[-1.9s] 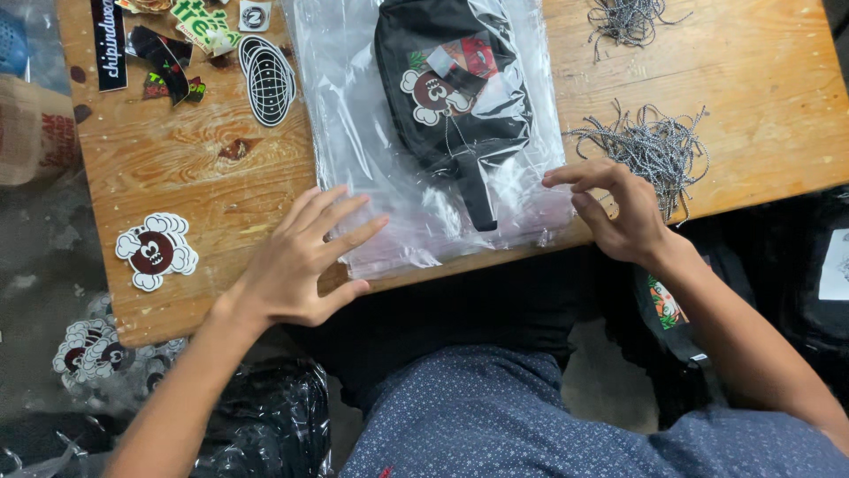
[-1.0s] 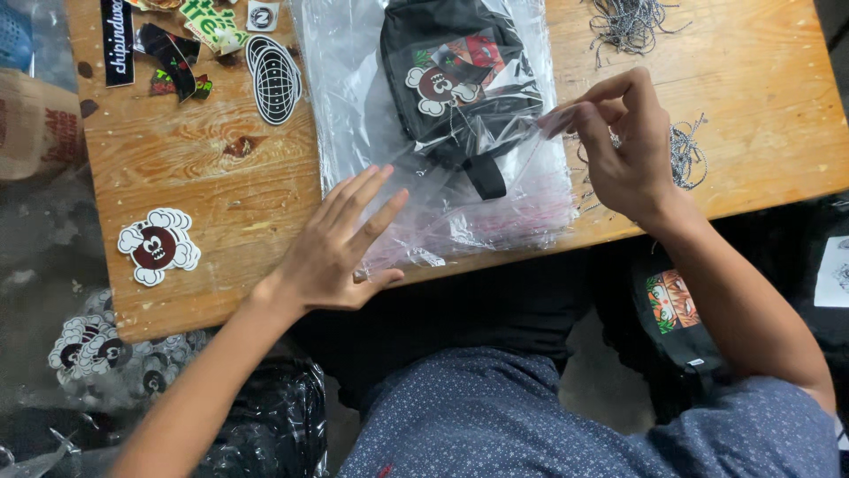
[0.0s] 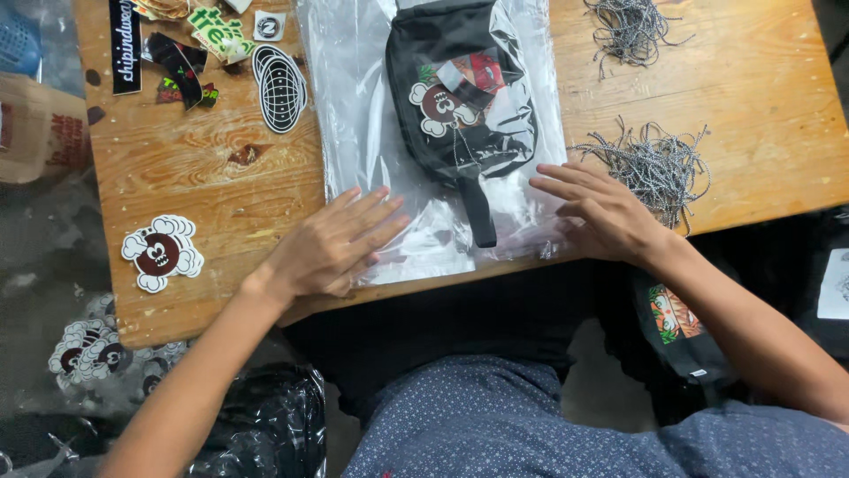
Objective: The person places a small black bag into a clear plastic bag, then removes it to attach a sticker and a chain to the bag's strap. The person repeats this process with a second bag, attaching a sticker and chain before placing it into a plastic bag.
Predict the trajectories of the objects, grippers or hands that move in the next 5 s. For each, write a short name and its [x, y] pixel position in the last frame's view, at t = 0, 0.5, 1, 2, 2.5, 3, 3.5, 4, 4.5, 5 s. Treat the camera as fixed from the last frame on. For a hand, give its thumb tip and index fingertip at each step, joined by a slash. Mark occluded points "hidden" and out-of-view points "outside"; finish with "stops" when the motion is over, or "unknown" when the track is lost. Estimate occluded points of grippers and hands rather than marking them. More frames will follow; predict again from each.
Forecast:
black pouch with anime print: [459, 93] [459, 93] [459, 93] [459, 93] [459, 93] [453, 91] [492, 30] [517, 163] [121, 444] outside
clear plastic bag: [438, 126] [432, 87] [426, 87] [420, 88] [422, 89] [421, 86] [464, 21] [520, 138] outside outside
left hand: [379, 261]/[411, 221] [341, 180]/[379, 175] [331, 151]/[345, 185] [453, 190]/[431, 131] [421, 188]/[417, 141] [422, 174]/[421, 128] [325, 36]/outside [417, 162]/[420, 146] outside outside
right hand: [555, 220]/[556, 212] [568, 124]/[560, 134] [541, 88]/[549, 103] [521, 105]/[537, 122] [522, 103]/[546, 121] [474, 189]/[462, 132] [537, 67]/[540, 42] [628, 164]/[587, 165] [223, 323]/[210, 340] outside

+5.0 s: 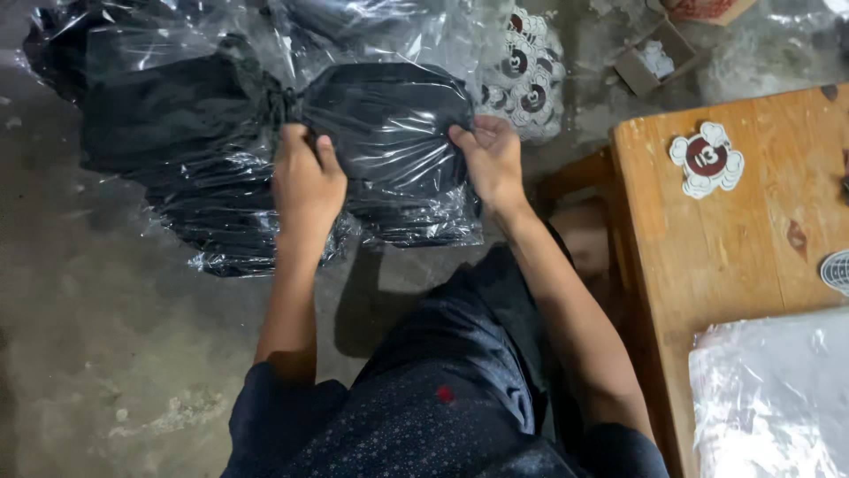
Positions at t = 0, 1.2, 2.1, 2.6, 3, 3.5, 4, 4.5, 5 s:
black pouch with anime print: [385, 130] [397, 147] [610, 183] hidden hidden hidden hidden hidden hidden
clear plastic bag: [385, 104] [392, 122] [614, 166] hidden hidden hidden hidden hidden hidden
left hand: [320, 139]/[310, 133] [393, 156]/[384, 120] [771, 317]/[797, 300] [805, 444]/outside outside outside outside outside outside/[848, 455]
right hand: [443, 129]/[468, 122] [424, 157]/[437, 114] [785, 403]/[801, 377] outside outside outside outside outside outside

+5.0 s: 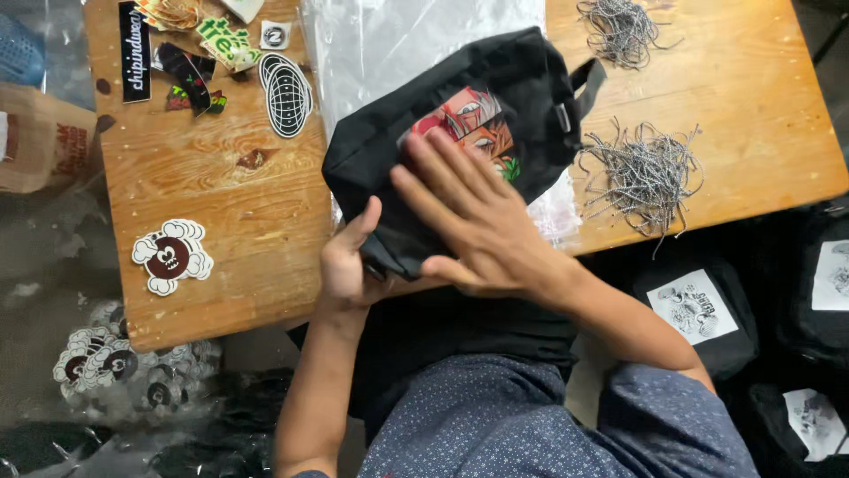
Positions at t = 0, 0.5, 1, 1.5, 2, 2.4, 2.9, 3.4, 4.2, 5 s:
black pouch with anime print: [451, 149] [431, 146] [434, 130] [433, 113] [431, 130] stops
skull and crossbones tag: [168, 258] [168, 258] [168, 258] [168, 258] [168, 258] [168, 258] [169, 247] [144, 244] [423, 75] [440, 104]
black-and-white tag string: hidden hidden hidden hidden [701, 31] [455, 89] [279, 127] [122, 160] hidden hidden
left hand: [376, 201]/[415, 184] [280, 59]/[363, 63] [400, 129]/[404, 92] [533, 134]/[543, 104] [585, 104]/[598, 82] [418, 165]/[421, 148] [124, 311]/[94, 299] [95, 259]/[23, 254] [415, 65]/[426, 51] [434, 103]/[445, 75]
right hand: [420, 275]/[396, 173] [539, 167]/[534, 149] [473, 196]/[512, 214] [649, 47]/[658, 21] outside [464, 56]/[458, 63] [163, 270]/[151, 222] [128, 217]/[146, 186] [466, 47]/[486, 55] [457, 106]/[468, 128]

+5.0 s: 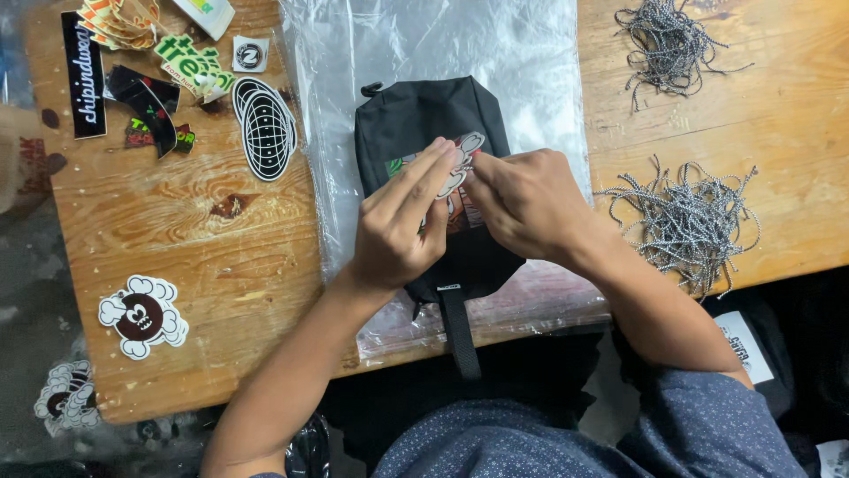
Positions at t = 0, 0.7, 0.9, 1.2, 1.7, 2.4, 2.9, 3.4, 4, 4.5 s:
black pouch with anime print: [438, 186] [438, 186] [438, 186] [438, 186] [438, 186] [438, 186] [435, 163] [409, 109] [410, 106] [403, 105]
skull and crossbones tag: [451, 165] [452, 164] [451, 163] [451, 163] [457, 170] [533, 203] [527, 178] [500, 167] [494, 167] [482, 203]
black-and-white tag string: hidden hidden [481, 166] [458, 150] [497, 147] [534, 136] [539, 132] [469, 204] [451, 207] [450, 196]
left hand: [445, 183]/[460, 153] [448, 182]/[464, 149] [443, 180]/[458, 153] [439, 176]/[456, 152] [422, 184]/[456, 161] [398, 166]/[386, 164] [375, 150]/[357, 163] [434, 244]/[424, 226] [439, 215]/[436, 223] [417, 177]/[422, 183]
right hand: [472, 175]/[485, 197] [469, 173]/[478, 187] [469, 176]/[485, 155] [480, 164]/[464, 138] [505, 135]/[504, 139] [530, 121]/[540, 127] [538, 126]/[536, 129] [476, 222]/[478, 220] [462, 216]/[460, 212] [495, 201]/[464, 202]

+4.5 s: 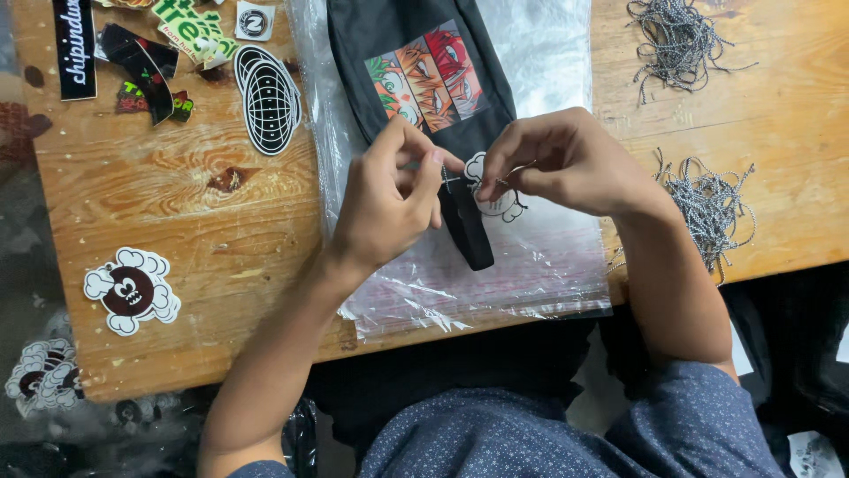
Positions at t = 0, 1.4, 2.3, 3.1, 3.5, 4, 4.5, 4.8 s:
skull and crossbones tag: [494, 186] [482, 201] [472, 206] [480, 198] [480, 196] [480, 205] [489, 195] [472, 209]
left hand: [433, 154]/[437, 160] [461, 159]/[429, 153] [441, 172]/[460, 171] [456, 171]/[463, 178] [451, 183]/[460, 190] [454, 175]/[466, 188] [453, 172]/[463, 182] [446, 177]/[453, 180]
right hand: [508, 183]/[478, 181] [455, 179]/[452, 171] [477, 156]/[469, 168] [472, 158]/[468, 166] [468, 191]/[472, 194] [470, 172]/[465, 184] [467, 168]/[465, 166] [461, 170]/[459, 182]

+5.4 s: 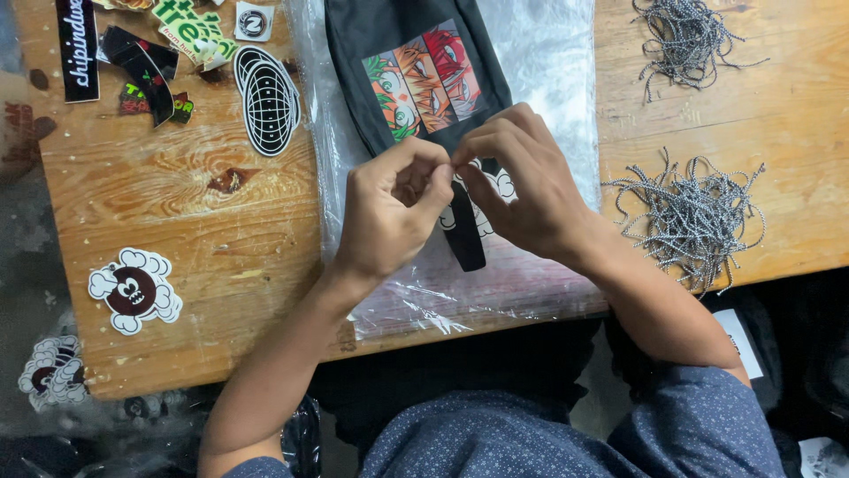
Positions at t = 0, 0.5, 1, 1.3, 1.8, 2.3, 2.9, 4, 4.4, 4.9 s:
black pouch with anime print: [419, 77] [419, 77] [419, 77] [419, 77] [419, 77] [419, 77] [419, 77] [461, 137] [565, 276] [618, 333]
skull and crossbones tag: [480, 199] [480, 200] [483, 199] [486, 199] [483, 199] [478, 198] [537, 163] [486, 160] [578, 310] [629, 349]
black-and-white tag string: [454, 169] [457, 165] [462, 164] [462, 166] [460, 168] [454, 163] [456, 168] [519, 235] [598, 383] [652, 411]
left hand: [447, 169]/[458, 178] [450, 163]/[460, 165] [452, 164]/[459, 168] [449, 170]/[457, 176] [446, 179]/[454, 179] [432, 166]/[436, 169] [423, 154]/[414, 152] [449, 171]/[423, 164] [496, 324]/[471, 306] [426, 276]/[420, 270]
right hand: [465, 157]/[453, 159] [463, 161]/[458, 161] [476, 154]/[467, 162] [482, 159]/[478, 157] [481, 160]/[476, 155] [478, 201]/[478, 162] [545, 176]/[522, 167] [581, 174]/[576, 126] [595, 336]/[621, 282] [637, 370]/[686, 312]

